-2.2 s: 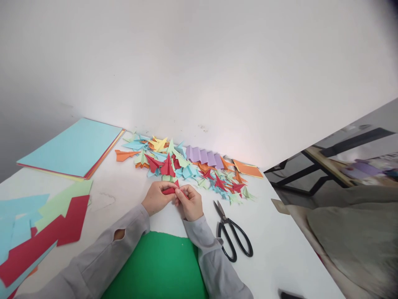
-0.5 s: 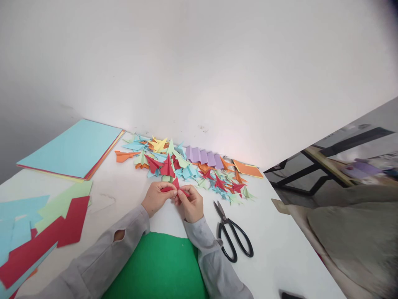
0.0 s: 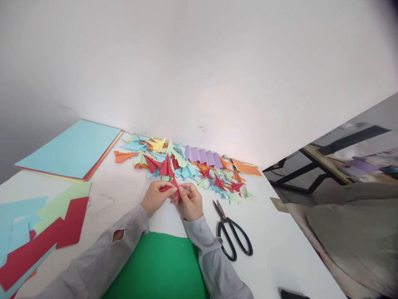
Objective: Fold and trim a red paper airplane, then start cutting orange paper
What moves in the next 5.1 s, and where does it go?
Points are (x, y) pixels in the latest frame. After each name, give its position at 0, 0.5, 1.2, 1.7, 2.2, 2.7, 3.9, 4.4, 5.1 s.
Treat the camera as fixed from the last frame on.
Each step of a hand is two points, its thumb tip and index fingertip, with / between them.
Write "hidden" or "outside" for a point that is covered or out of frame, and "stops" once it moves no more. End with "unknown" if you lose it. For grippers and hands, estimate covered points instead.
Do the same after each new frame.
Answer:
left hand: (179, 190)/(177, 191) (178, 191)/(175, 181) (175, 187)/(174, 180) (177, 188)/(175, 188) (176, 183)/(173, 188) (179, 192)/(170, 189) (175, 183)/(164, 186) stops
right hand: (180, 186)/(180, 189) (181, 185)/(180, 184) (180, 187)/(179, 184) (179, 189)/(179, 185) (180, 186)/(180, 188) (180, 187)/(177, 191) (179, 187)/(179, 189) (176, 188)/(175, 194) (175, 189)/(176, 196)

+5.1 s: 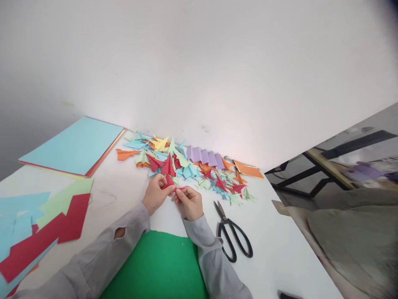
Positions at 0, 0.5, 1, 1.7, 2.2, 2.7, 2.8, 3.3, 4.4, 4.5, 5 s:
folded red paper airplane: (172, 184) (173, 185) (172, 184) (172, 187) (173, 184) (175, 185) (174, 183) (175, 186) (173, 183) (174, 182) (180, 182)
right hand: (176, 188)/(176, 195) (180, 186)/(179, 195) (176, 187)/(175, 197) (178, 187)/(177, 197) (176, 188)/(176, 195) (186, 183)/(177, 195) (181, 185)/(177, 196) (178, 187)/(179, 199) (176, 187)/(176, 199) (177, 187)/(176, 198) (183, 184)/(181, 190)

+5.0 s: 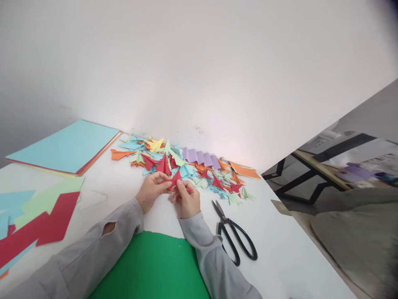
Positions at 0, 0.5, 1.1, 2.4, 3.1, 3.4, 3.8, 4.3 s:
left hand: (174, 182)/(167, 180) (176, 184)/(174, 177) (172, 184)/(173, 184) (175, 184)/(171, 178) (174, 181)/(169, 176) (173, 180)/(170, 175) (171, 178)/(167, 171) (168, 174)/(165, 171)

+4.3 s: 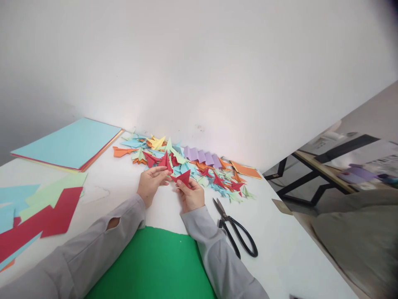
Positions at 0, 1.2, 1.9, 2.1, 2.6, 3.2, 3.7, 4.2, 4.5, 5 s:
left hand: (169, 171)/(167, 168) (172, 176)/(169, 171) (173, 174)/(168, 170) (173, 176)/(168, 171) (166, 168)/(166, 170) (176, 182)/(172, 175) (177, 182)/(173, 180) (181, 186)/(173, 180) (181, 187)/(173, 180) (179, 184)/(173, 178)

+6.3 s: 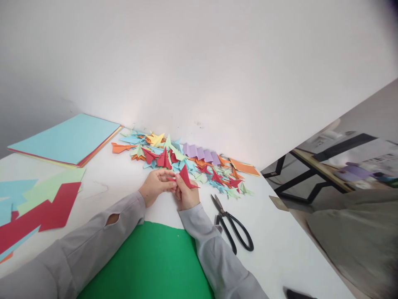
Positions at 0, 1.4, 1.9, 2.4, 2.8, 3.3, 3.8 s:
folded red paper airplane: (186, 178) (181, 177) (178, 173) (178, 172) (174, 171) (171, 173) (171, 173)
left hand: (180, 186)/(176, 177) (177, 179)/(174, 177) (177, 177)/(172, 175) (178, 177)/(172, 173) (178, 179)/(169, 173) stops
right hand: (178, 173)/(178, 192) (188, 170)/(180, 191) (181, 171)/(177, 188) (175, 174)/(176, 190) (178, 172)/(176, 191) (171, 176)/(172, 195) (184, 171)/(174, 188)

